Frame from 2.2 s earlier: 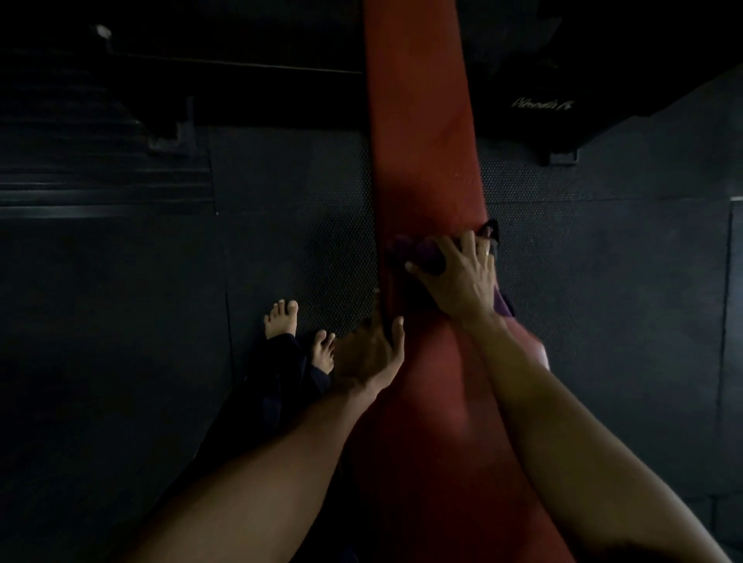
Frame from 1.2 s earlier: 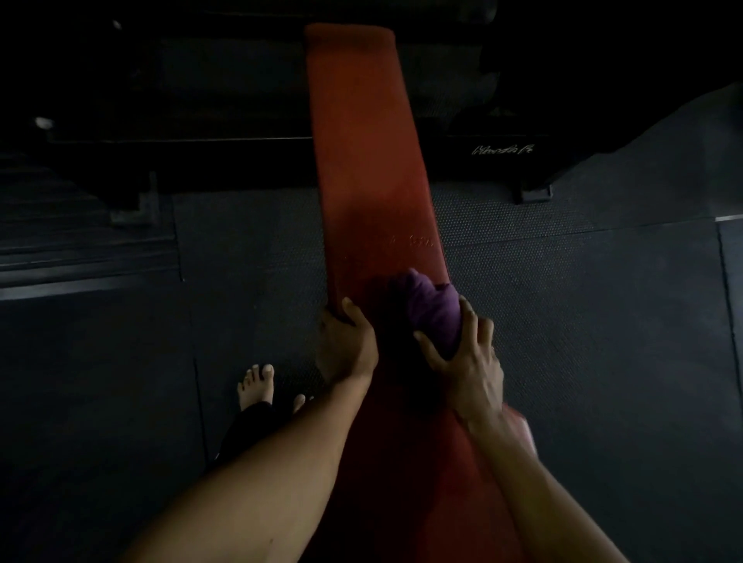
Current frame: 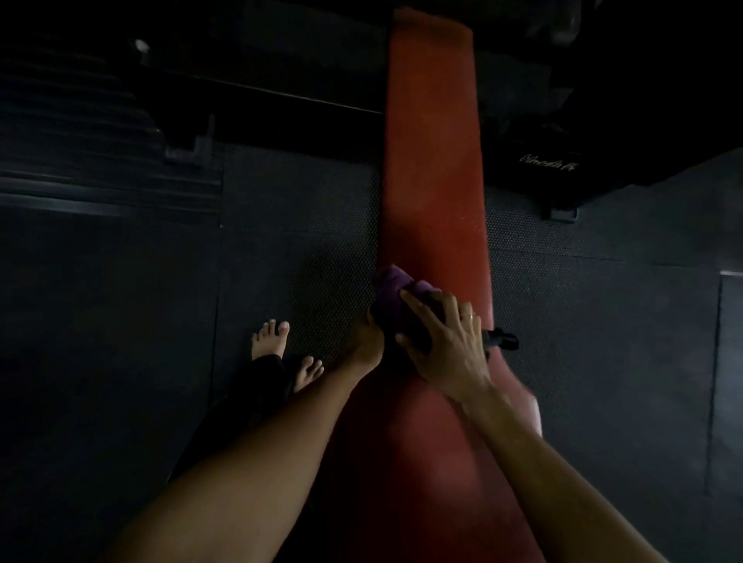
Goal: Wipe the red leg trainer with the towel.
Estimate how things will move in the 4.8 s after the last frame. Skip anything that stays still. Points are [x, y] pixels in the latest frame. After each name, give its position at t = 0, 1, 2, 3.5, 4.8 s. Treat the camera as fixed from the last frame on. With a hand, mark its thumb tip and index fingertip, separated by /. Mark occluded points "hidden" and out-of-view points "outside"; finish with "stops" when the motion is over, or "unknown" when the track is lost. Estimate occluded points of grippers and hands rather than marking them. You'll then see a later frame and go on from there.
purple towel with black trim: [411, 306] [389, 224] [403, 223] [477, 161] [475, 169]
left hand: [365, 318]/[374, 314] [380, 280]/[379, 269] [398, 244]/[384, 234] [401, 186]/[379, 169] [406, 182]/[385, 165]
right hand: [402, 334]/[408, 291] [372, 230]/[370, 205] [399, 228]/[396, 204] [464, 167]/[493, 158] [452, 177]/[484, 162]

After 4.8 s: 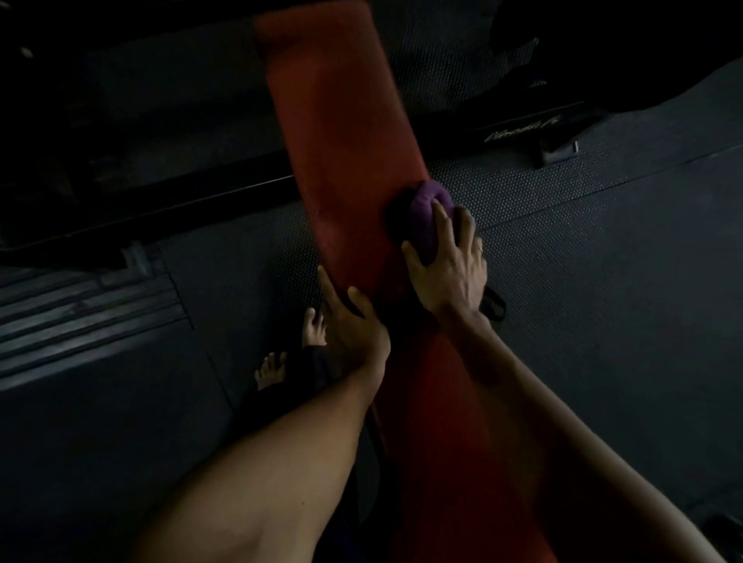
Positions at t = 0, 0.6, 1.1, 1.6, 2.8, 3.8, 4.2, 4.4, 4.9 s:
purple towel with black trim: [431, 223] [365, 216] [342, 253] [325, 239] [397, 206] [391, 113] [342, 109] [329, 170] [285, 122]
left hand: [351, 286]/[320, 268] [256, 292]/[246, 294] [267, 299]/[260, 295] [347, 294]/[323, 279] [331, 227]/[299, 211] [325, 195]/[290, 184] [325, 194]/[290, 182] [326, 195]/[293, 182] [316, 193]/[291, 187]
right hand: [405, 246]/[439, 207] [357, 233]/[355, 197] [333, 261]/[322, 232] [318, 267]/[305, 230] [395, 214]/[411, 171] [370, 151]/[413, 103] [325, 134]/[341, 91] [337, 200]/[328, 167] [288, 162]/[286, 130]

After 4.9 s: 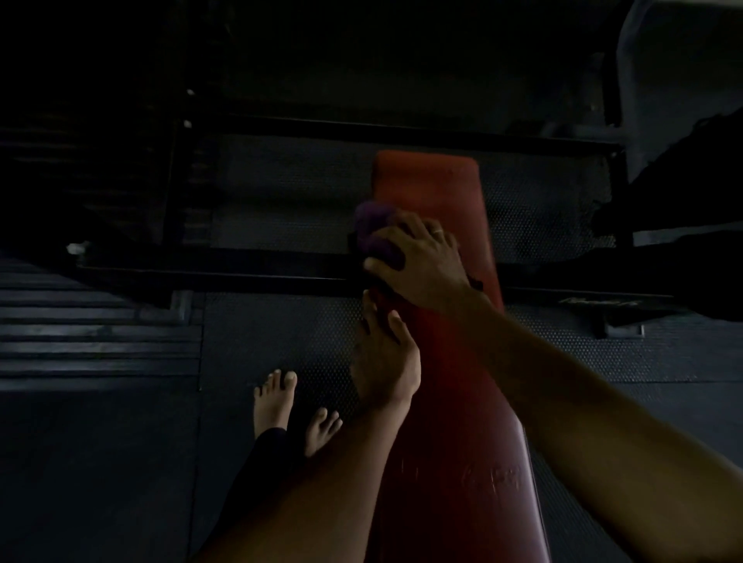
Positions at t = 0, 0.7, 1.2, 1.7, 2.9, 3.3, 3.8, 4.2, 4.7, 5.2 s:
purple towel with black trim: [383, 234] [390, 255] [396, 215] [404, 209] [394, 183] [390, 155] [405, 148] [446, 152] [480, 166] [483, 212]
left hand: [393, 308]/[366, 292] [389, 310]/[366, 286] [392, 257]/[366, 238] [389, 231]/[364, 210] [400, 215]/[374, 192] stops
right hand: [374, 270]/[380, 241] [378, 288]/[387, 247] [395, 237]/[399, 201] [411, 229]/[409, 196] [387, 198]/[393, 164] [384, 180]/[393, 145] [394, 165]/[413, 133] [421, 170]/[445, 147] [455, 179]/[489, 172] [448, 221]/[488, 195]

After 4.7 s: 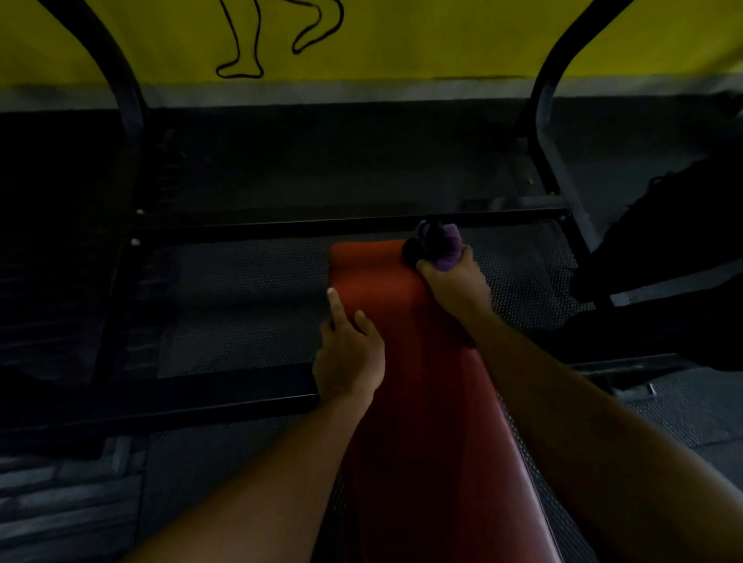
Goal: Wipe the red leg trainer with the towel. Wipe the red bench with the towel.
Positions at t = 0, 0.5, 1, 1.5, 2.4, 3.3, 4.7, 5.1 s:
purple towel with black trim: [439, 247] [452, 294] [424, 319] [489, 427] hidden hidden hidden hidden
left hand: [358, 308]/[326, 285] [358, 310]/[327, 286] [365, 318]/[333, 293] [401, 449]/[377, 392] unknown
right hand: [416, 263]/[449, 251] [416, 309]/[453, 275] [406, 352]/[422, 312] [456, 484]/[486, 418] unknown

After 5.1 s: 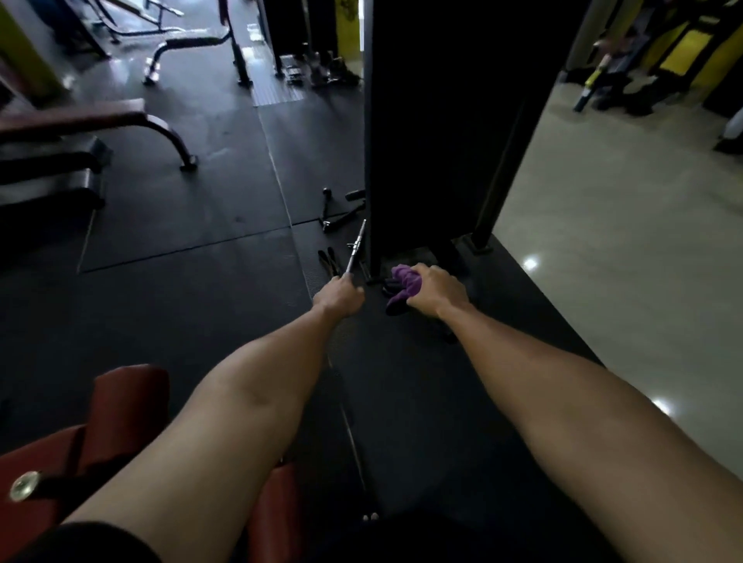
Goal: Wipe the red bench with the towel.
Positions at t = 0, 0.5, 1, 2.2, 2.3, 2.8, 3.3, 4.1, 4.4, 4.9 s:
purple towel with black trim: [405, 286] [355, 197] [262, 154] [92, 73] [77, 65] [55, 54] [30, 42] outside outside outside
left hand: [357, 286]/[350, 282] [315, 216]/[299, 214] [231, 169]/[215, 170] [61, 81]/[48, 83] [49, 74]/[39, 75] [30, 63]/[23, 66] [13, 59]/[6, 64] outside outside outside
right hand: [405, 297]/[411, 268] [361, 206]/[354, 187] [265, 158]/[260, 145] [91, 76]/[91, 66] [79, 70]/[80, 61] [56, 57]/[55, 48] [34, 46]/[29, 41] outside outside outside

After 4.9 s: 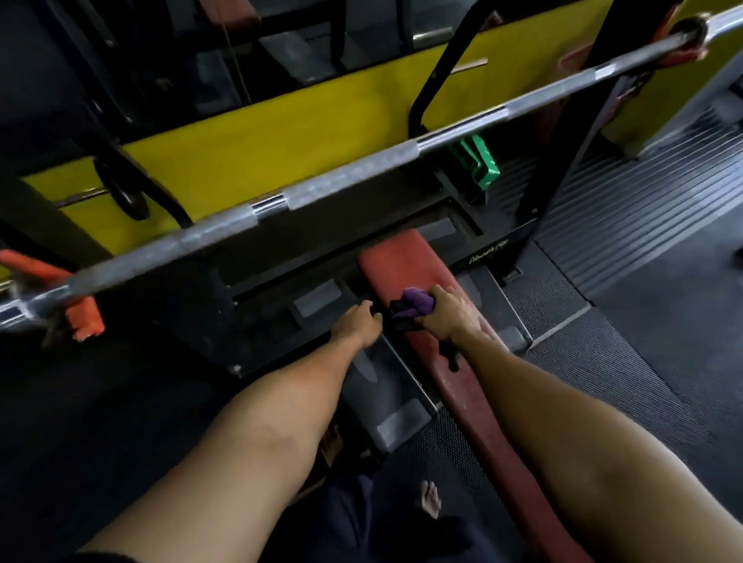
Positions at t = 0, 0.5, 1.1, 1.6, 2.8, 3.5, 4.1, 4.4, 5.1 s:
purple towel with black trim: [417, 305] [397, 274] [398, 251] [403, 230] [437, 256] [445, 265] [441, 283] [452, 296] [414, 291]
left hand: [379, 312]/[370, 302] [378, 279]/[371, 271] [379, 260]/[373, 245] [379, 258]/[370, 243] [411, 256]/[410, 241] [411, 258]/[410, 243] [411, 262]/[415, 248] [400, 270]/[410, 259] [396, 274]/[406, 262]
right hand: [415, 319]/[425, 298] [389, 290]/[399, 267] [400, 260]/[398, 246] [392, 236]/[396, 226] [420, 255]/[435, 245] [426, 268]/[441, 257] [413, 292]/[430, 280] [428, 297]/[451, 289] [389, 298]/[411, 285]

